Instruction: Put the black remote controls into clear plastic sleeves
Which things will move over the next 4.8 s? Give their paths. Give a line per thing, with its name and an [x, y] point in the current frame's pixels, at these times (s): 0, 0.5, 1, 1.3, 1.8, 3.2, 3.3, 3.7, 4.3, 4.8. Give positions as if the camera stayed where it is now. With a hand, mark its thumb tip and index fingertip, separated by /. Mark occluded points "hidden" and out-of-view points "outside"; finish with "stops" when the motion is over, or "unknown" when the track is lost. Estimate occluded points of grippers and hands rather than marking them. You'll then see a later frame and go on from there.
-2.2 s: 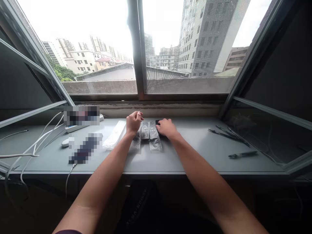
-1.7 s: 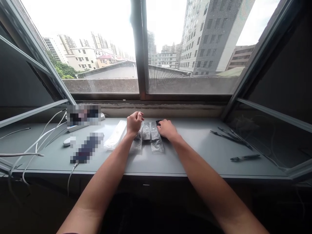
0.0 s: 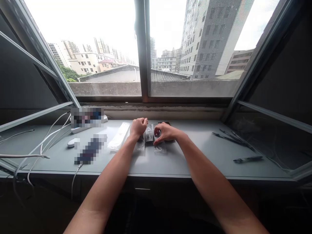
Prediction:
black remote control: [158, 135] [158, 135] [151, 131] [151, 128] [153, 123] [151, 125] [151, 125] [150, 127] [152, 127] [153, 128]
clear plastic sleeve: [159, 140] [158, 140] [151, 132] [151, 130] [153, 123] [152, 128] [152, 128] [152, 130] [152, 129] [150, 124]
left hand: [147, 118]/[148, 125] [147, 119]/[148, 126] [149, 118]/[152, 120] [154, 117]/[154, 122] [152, 118]/[152, 118] [142, 113]/[143, 117] [142, 113]/[143, 117] [143, 113]/[143, 118] stops
right hand: [155, 146]/[156, 137] [153, 143]/[155, 142] [152, 125]/[156, 126] [150, 125]/[153, 126] [147, 130]/[149, 131] [147, 128]/[149, 130] [147, 129]/[149, 130] [146, 130]/[148, 130] [147, 128]/[149, 130] [148, 126]/[149, 129]

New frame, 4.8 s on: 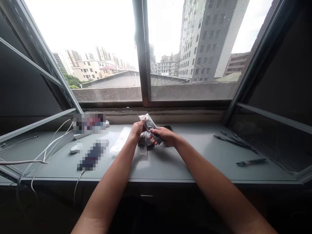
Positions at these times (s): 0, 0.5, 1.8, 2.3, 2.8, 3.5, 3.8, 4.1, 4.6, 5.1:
black remote control: [154, 132] [155, 134] [156, 134] [162, 125] [156, 134] [158, 133] [157, 132] [160, 128] stops
clear plastic sleeve: [152, 129] [150, 124] [145, 124] [139, 122] [139, 124] [142, 124] [139, 123] [123, 132] [122, 141] [122, 140]
left hand: [146, 117]/[146, 124] [148, 117]/[149, 125] [147, 118]/[148, 122] [137, 118]/[140, 116] [140, 118]/[143, 117] [135, 118]/[137, 118] [138, 120]/[138, 118] [126, 124]/[125, 121] [125, 131]/[120, 131] [129, 138]/[124, 128]
right hand: [150, 131]/[150, 133] [150, 129]/[150, 132] [150, 129]/[150, 132] [156, 120]/[156, 123] [150, 135]/[148, 136] [150, 135]/[149, 136] [150, 132]/[148, 134] [153, 126]/[152, 127] [154, 126]/[153, 127] [157, 121]/[154, 124]

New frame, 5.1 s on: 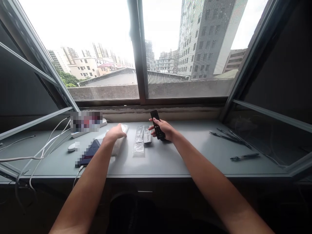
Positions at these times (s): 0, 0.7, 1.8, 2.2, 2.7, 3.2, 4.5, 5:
left hand: [126, 136]/[122, 126] [145, 118]/[144, 114] [142, 122]/[143, 121] [142, 122]/[143, 121] [142, 122]/[143, 121] [142, 122]/[144, 122] [143, 127]/[143, 122] [142, 128]/[143, 124]
right hand: [154, 119]/[151, 121] [156, 117]/[153, 119] [156, 118]/[153, 121] [154, 120]/[153, 120] [148, 124]/[150, 120] [153, 125]/[152, 120] [143, 139]/[147, 136] [145, 145]/[143, 140]

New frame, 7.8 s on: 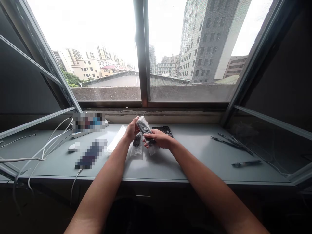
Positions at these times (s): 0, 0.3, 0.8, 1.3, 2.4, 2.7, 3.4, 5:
black remote control: [147, 133] [148, 134] [148, 134] [151, 135] [158, 130] [156, 130] [151, 140] [151, 141]
clear plastic sleeve: [147, 135] [148, 135] [145, 130] [146, 126] [133, 121] [134, 120] [136, 122] [120, 133]
left hand: [139, 117]/[143, 121] [140, 119]/[143, 121] [139, 116]/[143, 121] [143, 119]/[145, 125] [130, 118]/[131, 118] [132, 119]/[134, 118] [136, 120]/[141, 119] [122, 128]/[121, 125]
right hand: [142, 135]/[145, 136] [142, 134]/[145, 136] [142, 134]/[146, 136] [143, 132]/[146, 134] [150, 124]/[151, 123] [148, 125]/[148, 122] [142, 138]/[140, 138] [142, 140]/[140, 141]

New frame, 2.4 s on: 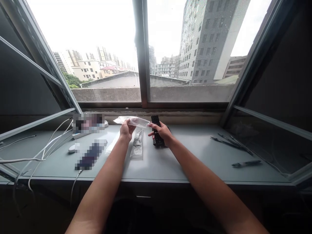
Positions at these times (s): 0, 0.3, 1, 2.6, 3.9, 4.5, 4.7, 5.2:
black remote control: [157, 131] [156, 131] [151, 140] [151, 142] [156, 137] [153, 127] [154, 127] [153, 132]
clear plastic sleeve: [133, 122] [134, 121] [136, 123] [120, 134] [117, 141] stops
left hand: [130, 119]/[131, 119] [132, 119]/[134, 119] [136, 121]/[141, 120] [122, 129]/[121, 125] [154, 122]/[152, 120] [138, 120]/[140, 122] [140, 121]/[142, 124] [141, 121]/[143, 125]
right hand: [149, 124]/[151, 124] [148, 125]/[148, 122] [142, 138]/[140, 139] [142, 141]/[140, 141] unknown

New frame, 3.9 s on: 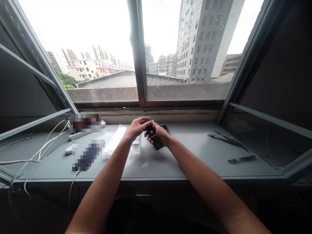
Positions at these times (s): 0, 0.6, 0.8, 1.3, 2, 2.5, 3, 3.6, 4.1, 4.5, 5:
black remote control: [154, 136] [151, 127] [152, 126] [151, 132] [153, 127] [151, 128] [147, 127] [147, 131] [145, 139] [144, 139] [147, 139]
left hand: [152, 122]/[150, 119] [136, 120]/[138, 121] [137, 120]/[140, 124] [138, 121]/[141, 125] [139, 121]/[141, 125] [139, 121]/[141, 125] [138, 121]/[141, 125] [138, 119]/[141, 123] [141, 129]/[140, 128] [142, 130]/[138, 128] [140, 132]/[136, 125]

